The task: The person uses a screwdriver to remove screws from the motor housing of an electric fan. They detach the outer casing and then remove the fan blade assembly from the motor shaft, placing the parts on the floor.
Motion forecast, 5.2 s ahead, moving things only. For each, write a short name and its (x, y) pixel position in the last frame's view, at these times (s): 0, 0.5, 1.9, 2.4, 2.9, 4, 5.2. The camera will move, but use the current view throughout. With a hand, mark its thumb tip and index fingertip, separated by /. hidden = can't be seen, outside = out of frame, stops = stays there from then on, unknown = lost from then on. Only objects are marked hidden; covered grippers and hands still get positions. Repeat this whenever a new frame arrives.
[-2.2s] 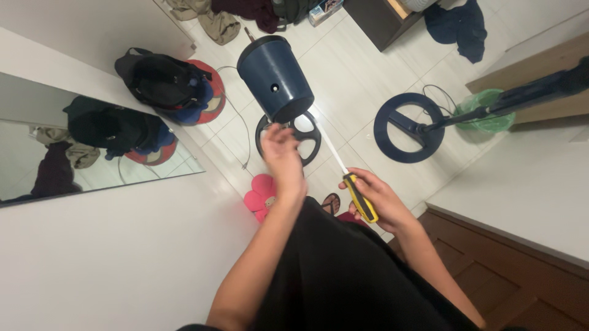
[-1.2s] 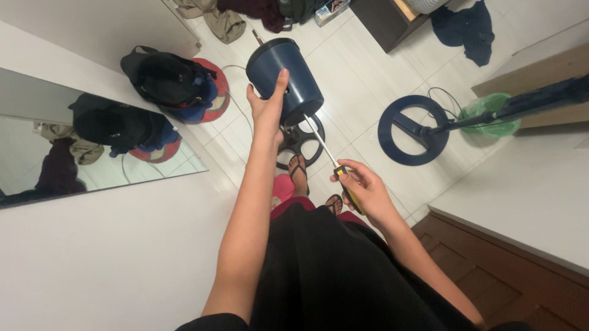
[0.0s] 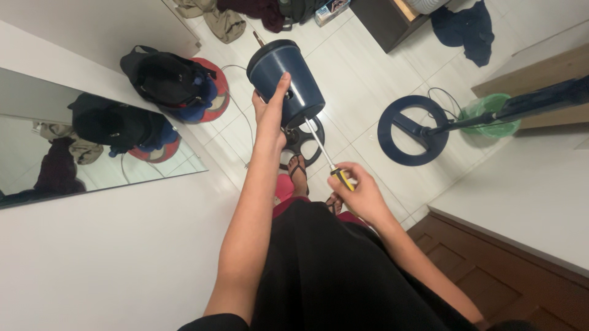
yellow and black screwdriver: (333, 168) (329, 176) (322, 132) (325, 135) (331, 144) (382, 204) (386, 165)
dark blue motor casing: (288, 85) (287, 84) (288, 94) (293, 98) (295, 110) (352, 158) (379, 216)
left hand: (286, 77)/(263, 83) (287, 77)/(263, 84) (290, 90)/(262, 91) (278, 49)/(254, 58) (268, 47)/(258, 58) (270, 49)/(259, 57) (349, 163)/(378, 178)
right hand: (334, 179)/(336, 168) (328, 182)/(326, 174) (322, 107)/(312, 112) (315, 112)/(314, 117) (319, 128)/(321, 127) (389, 173)/(374, 179) (415, 191)/(372, 168)

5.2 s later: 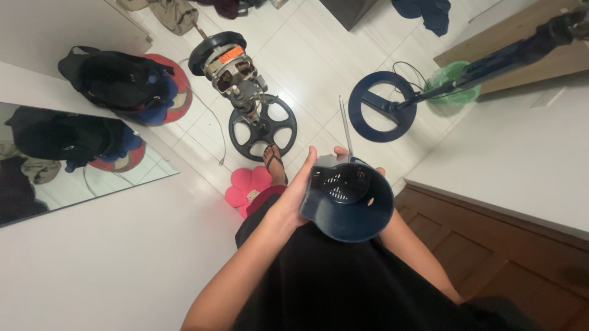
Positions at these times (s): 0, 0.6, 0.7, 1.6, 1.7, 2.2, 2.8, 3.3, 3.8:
yellow and black screwdriver: (350, 147) (364, 125) (365, 125) (400, 154) (398, 156) (389, 183) (441, 41) outside outside
dark blue motor casing: (348, 200) (359, 175) (358, 176) (427, 200) (432, 201) (424, 173) (390, 53) outside outside
left hand: (311, 149)/(344, 161) (312, 146)/(336, 156) (313, 146)/(334, 153) (420, 207)/(407, 177) (426, 213)/(416, 182) (434, 175)/(420, 146) (375, 2)/(376, 4) outside outside
right hand: (380, 170)/(337, 151) (381, 150)/(359, 150) (383, 152)/(361, 152) (419, 189)/(401, 172) (415, 193)/(399, 178) (402, 174)/(388, 154) (421, 39)/(421, 34) outside outside

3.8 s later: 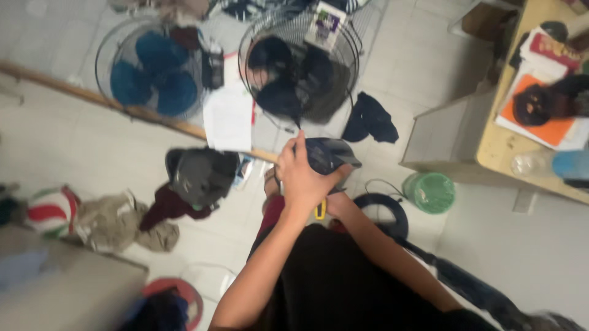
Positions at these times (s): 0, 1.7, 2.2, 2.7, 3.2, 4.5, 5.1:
yellow and black screwdriver: (320, 208) (325, 121) (294, 106) (286, 100) (286, 101) (313, 96) (426, 225)
dark blue motor casing: (327, 158) hidden (300, 63) stops
small metal screw: hidden hidden hidden (271, 84) (272, 85) (303, 83) hidden
right hand: (317, 171)/(303, 165) (319, 114)/(318, 115) (290, 107)/(292, 100) (283, 99)/(283, 94) (282, 99)/(284, 96) (312, 109)/(314, 93) (419, 239)/(429, 219)

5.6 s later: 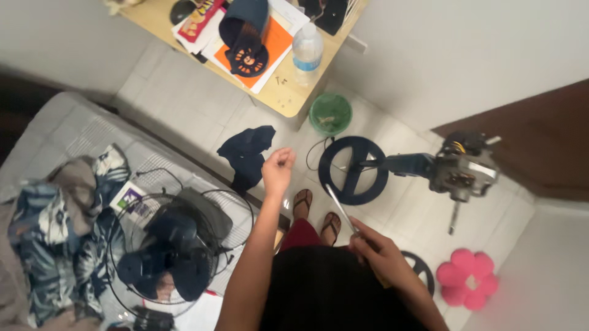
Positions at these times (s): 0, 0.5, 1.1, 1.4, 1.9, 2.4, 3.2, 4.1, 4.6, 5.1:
yellow and black screwdriver: (354, 232) (348, 209) (348, 207) (351, 206) (351, 208) (351, 211) outside outside outside hidden
left hand: (293, 154)/(289, 149) (285, 106)/(282, 101) (292, 104)/(292, 100) (293, 102)/(292, 98) (281, 105)/(279, 100) (276, 114)/(271, 106) outside outside outside outside
right hand: (355, 242)/(349, 218) (345, 218)/(346, 200) (345, 216)/(347, 199) (348, 215)/(350, 198) (350, 217)/(351, 201) (349, 220)/(350, 202) outside outside outside outside

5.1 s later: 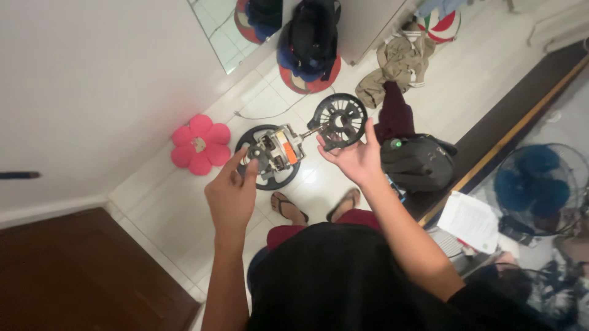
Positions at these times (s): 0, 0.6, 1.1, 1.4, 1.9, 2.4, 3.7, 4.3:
yellow and black screwdriver: hidden hidden (392, 181) (358, 187) (388, 201) (381, 176) (398, 169) (405, 172)
round black vented motor cover: (340, 120) (444, 141) (441, 121) (385, 109) (261, 89) (256, 91) (319, 78) (347, 85)
left hand: (255, 164)/(244, 152) (361, 169)/(352, 161) (381, 120)/(395, 120) (330, 113)/(347, 105) (206, 115)/(235, 87) (228, 162)/(267, 79) (284, 183)/(310, 83) (286, 197)/(313, 82)
right hand: (372, 120)/(337, 118) (456, 136)/(404, 132) (489, 163)/(429, 129) (364, 199)/(350, 175) (409, 208)/(389, 192) (390, 198)/(387, 170) (408, 184)/(405, 163) (416, 185)/(413, 165)

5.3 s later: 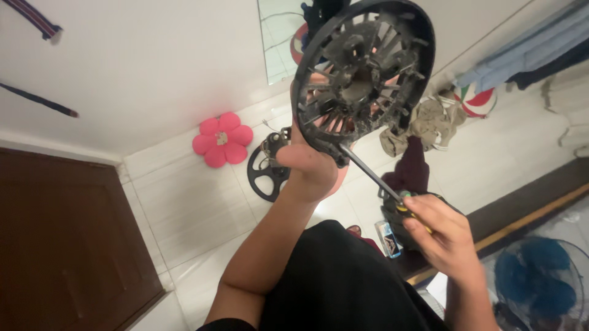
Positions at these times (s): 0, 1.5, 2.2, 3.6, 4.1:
yellow and black screwdriver: (399, 202) (427, 176) (377, 147) (396, 144) (341, 207)
round black vented motor cover: (363, 78) (341, 88) (277, 120) (402, 172) (323, 224)
left hand: (280, 162)/(332, 83) (252, 125)/(318, 84) (303, 173)/(280, 117) (216, 97)/(215, 84) (213, 91)/(220, 75)
right hand: (405, 222)/(405, 201) (427, 202)/(417, 170) (373, 168)/(366, 145) (387, 171)/(385, 162) (312, 226)/(317, 210)

